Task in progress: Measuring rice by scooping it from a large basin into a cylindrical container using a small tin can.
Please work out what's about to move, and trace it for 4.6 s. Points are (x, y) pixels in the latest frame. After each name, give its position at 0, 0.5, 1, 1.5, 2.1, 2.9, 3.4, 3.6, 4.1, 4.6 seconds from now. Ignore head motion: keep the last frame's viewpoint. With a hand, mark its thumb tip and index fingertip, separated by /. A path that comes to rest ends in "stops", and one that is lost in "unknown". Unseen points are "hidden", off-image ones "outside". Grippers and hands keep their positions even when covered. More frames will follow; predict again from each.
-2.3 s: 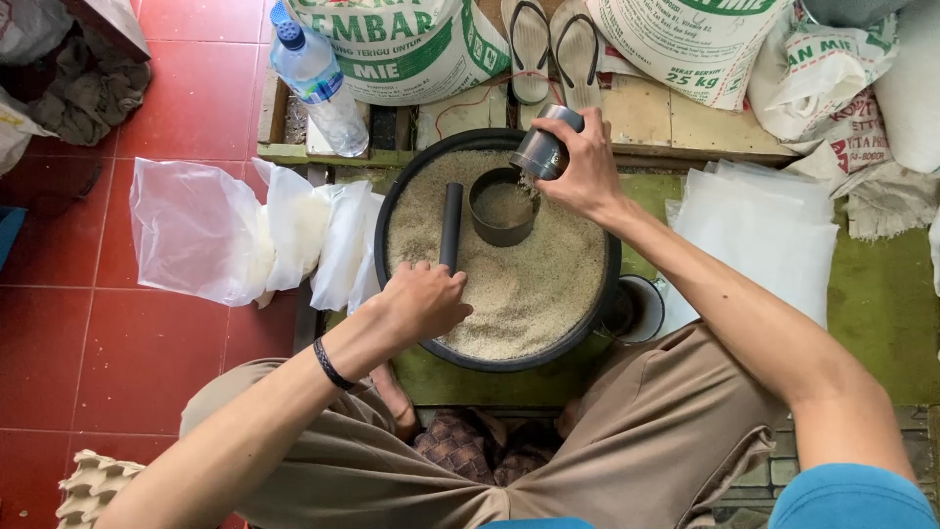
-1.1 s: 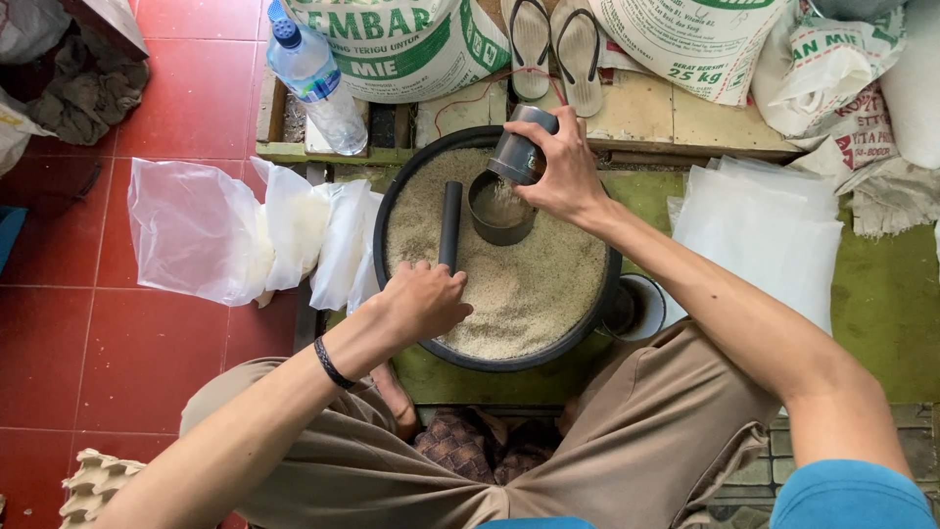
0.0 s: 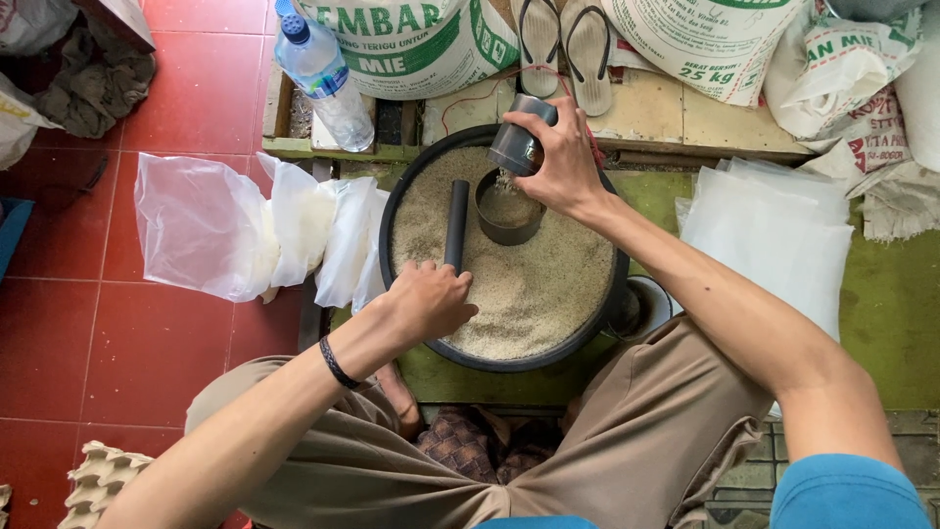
small dark metal tin can: (521, 137) (520, 137) (521, 138) (537, 141) (548, 133) (563, 130) (541, 153) (543, 167) (528, 230) (503, 281)
left hand: (473, 313)/(455, 293) (471, 313)/(454, 292) (480, 310)/(451, 297) (481, 308)/(455, 297) (479, 305)/(450, 299) (464, 238)/(440, 245) (465, 227)/(441, 234) (477, 223)/(469, 181) (496, 219)/(499, 212) (474, 268)/(474, 262)
right hand: (521, 173)/(511, 116) (518, 173)/(509, 116) (511, 177)/(513, 114) (529, 180)/(532, 116) (536, 167)/(539, 110) (527, 169)/(539, 129) (534, 182)/(516, 151) (532, 212)/(533, 146) (531, 230)/(541, 184) (633, 203)/(636, 216)

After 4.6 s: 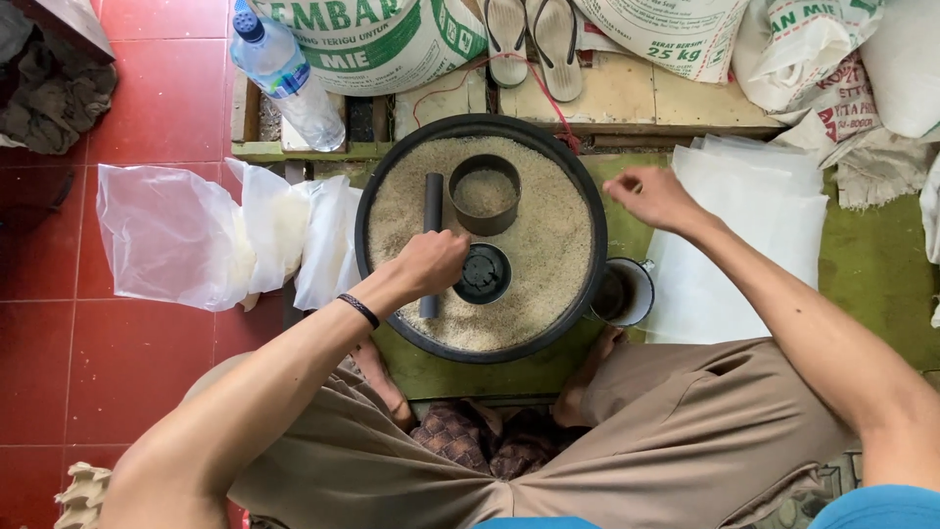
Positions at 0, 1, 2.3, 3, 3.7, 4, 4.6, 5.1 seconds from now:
small dark metal tin can: (480, 273) (462, 261) stops
green and white patterned enamel mug: (621, 292) (620, 311) (542, 247) (546, 216) (532, 249) (530, 256) (529, 254) (555, 240)
left hand: (452, 262)/(452, 257) (441, 258)/(439, 235) (465, 346)/(466, 330) (464, 342)/(466, 333) (465, 341)/(468, 331) (467, 347)/(468, 335) (497, 336)/(517, 306) (488, 350)/(478, 345)
right hand: (603, 187)/(608, 200) (631, 292)/(629, 283) (531, 267)/(545, 252) (562, 264)/(538, 181) (533, 301)/(528, 222) (526, 304)/(529, 228) (523, 301)/(526, 225) (563, 242)/(552, 191)

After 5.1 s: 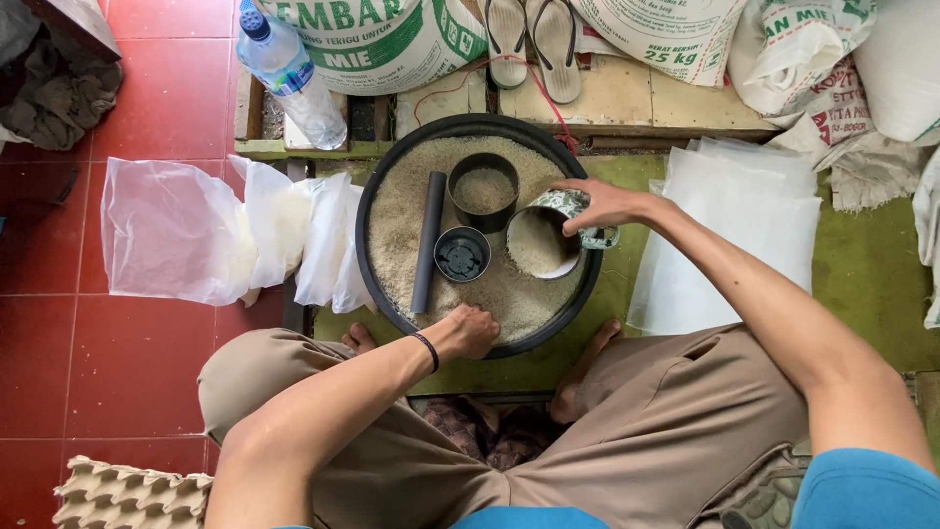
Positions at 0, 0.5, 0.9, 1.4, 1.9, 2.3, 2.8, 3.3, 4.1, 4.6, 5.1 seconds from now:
small dark metal tin can: (461, 254) (461, 254) (461, 254) (461, 254) (461, 254) (461, 254) (461, 254) (461, 254) (461, 254) (465, 256) (478, 270)
green and white patterned enamel mug: (552, 234) (533, 243) (533, 239) (534, 238) (553, 238) (549, 238) (535, 240) (537, 240) (562, 226) (548, 218) (523, 222)
left hand: (486, 347)/(476, 342) (485, 339)/(473, 342) (506, 319)/(517, 298) (511, 316)/(520, 290) (480, 347)/(487, 330) (465, 346)/(469, 336) (486, 343)/(507, 302) (482, 341)/(511, 298) (440, 254)/(443, 243) (439, 261)/(453, 226) (455, 271)/(463, 243)
right hand: (560, 237)/(550, 188) (535, 286)/(525, 218) (535, 284)/(526, 217) (535, 283)/(527, 219) (562, 232)/(545, 194) (552, 242)/(542, 190) (536, 279)/(526, 220) (536, 281)/(529, 223) (588, 219)/(565, 179) (563, 221)/(562, 169) (527, 237)/(539, 171)

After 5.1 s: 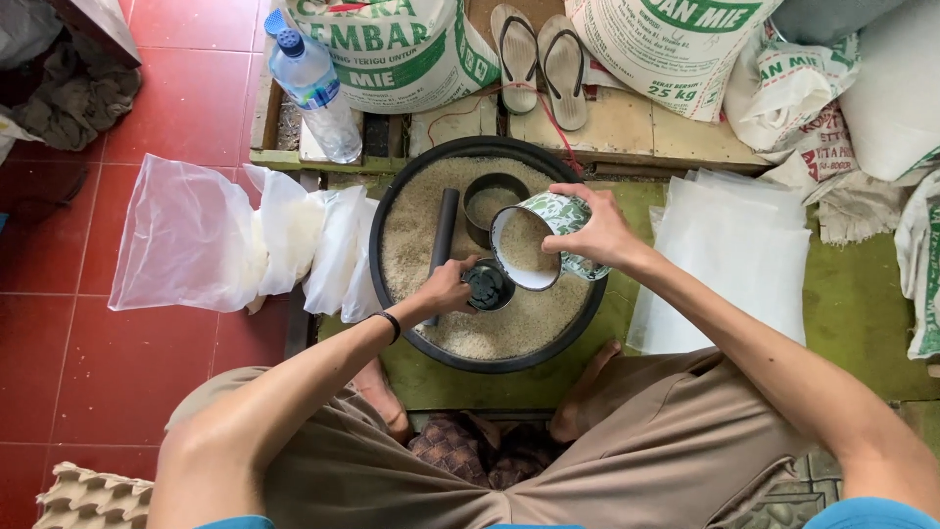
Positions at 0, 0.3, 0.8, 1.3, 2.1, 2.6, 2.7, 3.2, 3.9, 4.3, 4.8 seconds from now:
green and white patterned enamel mug: (539, 240) (536, 243) (543, 232) (543, 231) (539, 226) (537, 225) (537, 225) (532, 226) (519, 230) stops
left hand: (464, 286)/(472, 259) (482, 284)/(481, 255) (483, 282)/(482, 269) (480, 281)/(473, 281) (484, 281)/(474, 285) (483, 280)/(475, 291) stops
right hand: (543, 253)/(555, 191) (540, 260)/(542, 196) (536, 263)/(544, 200) (536, 265)/(544, 199) (538, 267)/(535, 199) (534, 269)/(530, 203) (535, 268)/(530, 202) (535, 270)/(526, 206) (526, 278)/(511, 212) stops

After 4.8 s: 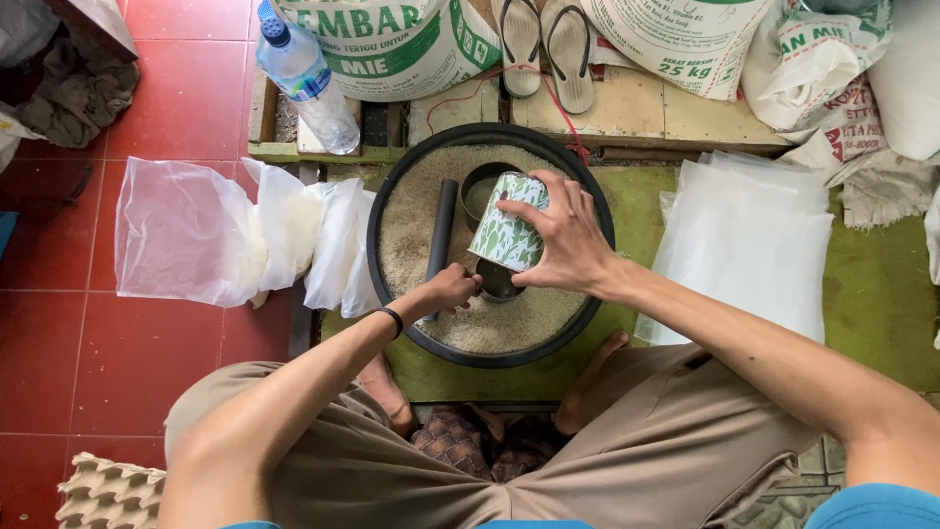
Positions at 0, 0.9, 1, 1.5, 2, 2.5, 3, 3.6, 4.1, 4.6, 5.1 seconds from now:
right hand: (519, 274)/(500, 206) (521, 261)/(506, 192) (522, 259)/(507, 191) (526, 258)/(508, 190) (529, 260)/(511, 192) (530, 260)/(512, 190) (529, 259)/(511, 189) (528, 262)/(508, 190) (525, 266)/(504, 193) (520, 267)/(498, 194) (516, 269)/(492, 195)

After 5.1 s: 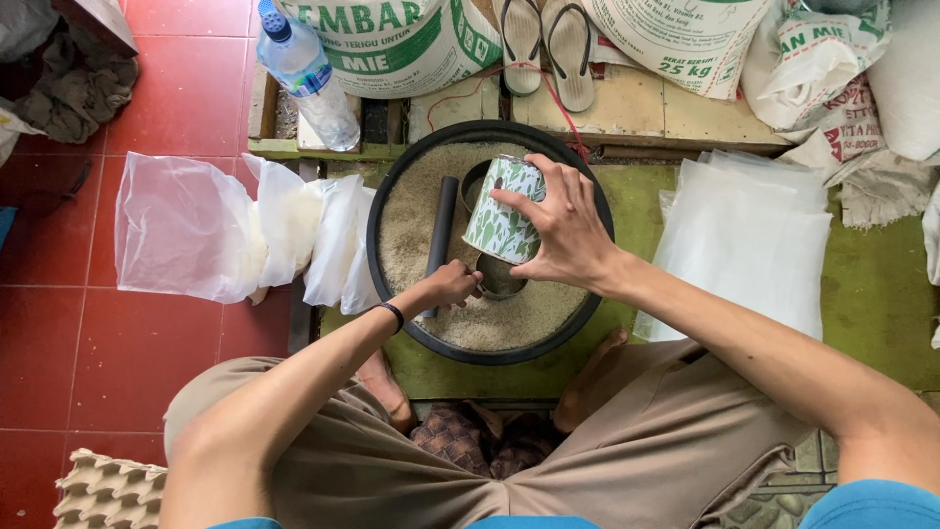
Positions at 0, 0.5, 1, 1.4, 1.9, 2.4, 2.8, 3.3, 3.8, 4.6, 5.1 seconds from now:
green and white patterned enamel mug: (505, 210) (502, 213) (499, 216) (497, 219) (499, 223) (505, 230) (513, 233) (521, 227) (524, 220) (533, 210) (537, 202)
left hand: (481, 273)/(479, 291) (481, 273)/(480, 294) (481, 273)/(480, 292) (483, 272)/(482, 291) (489, 270)/(489, 279) (494, 265)/(491, 283) (494, 268)/(490, 286) (481, 274)/(480, 284) (479, 272)/(477, 292) (484, 273)/(483, 252) (485, 275)/(481, 258)
right hand: (516, 266)/(494, 191) (513, 268)/(489, 195) (513, 271)/(487, 197) (512, 278)/(485, 202) (513, 284)/(485, 208) (521, 291)/(492, 213) (527, 297)/(500, 219) (534, 289)/(507, 211) (536, 284)/(510, 203) (542, 277)/(519, 196) (545, 265)/(522, 193)

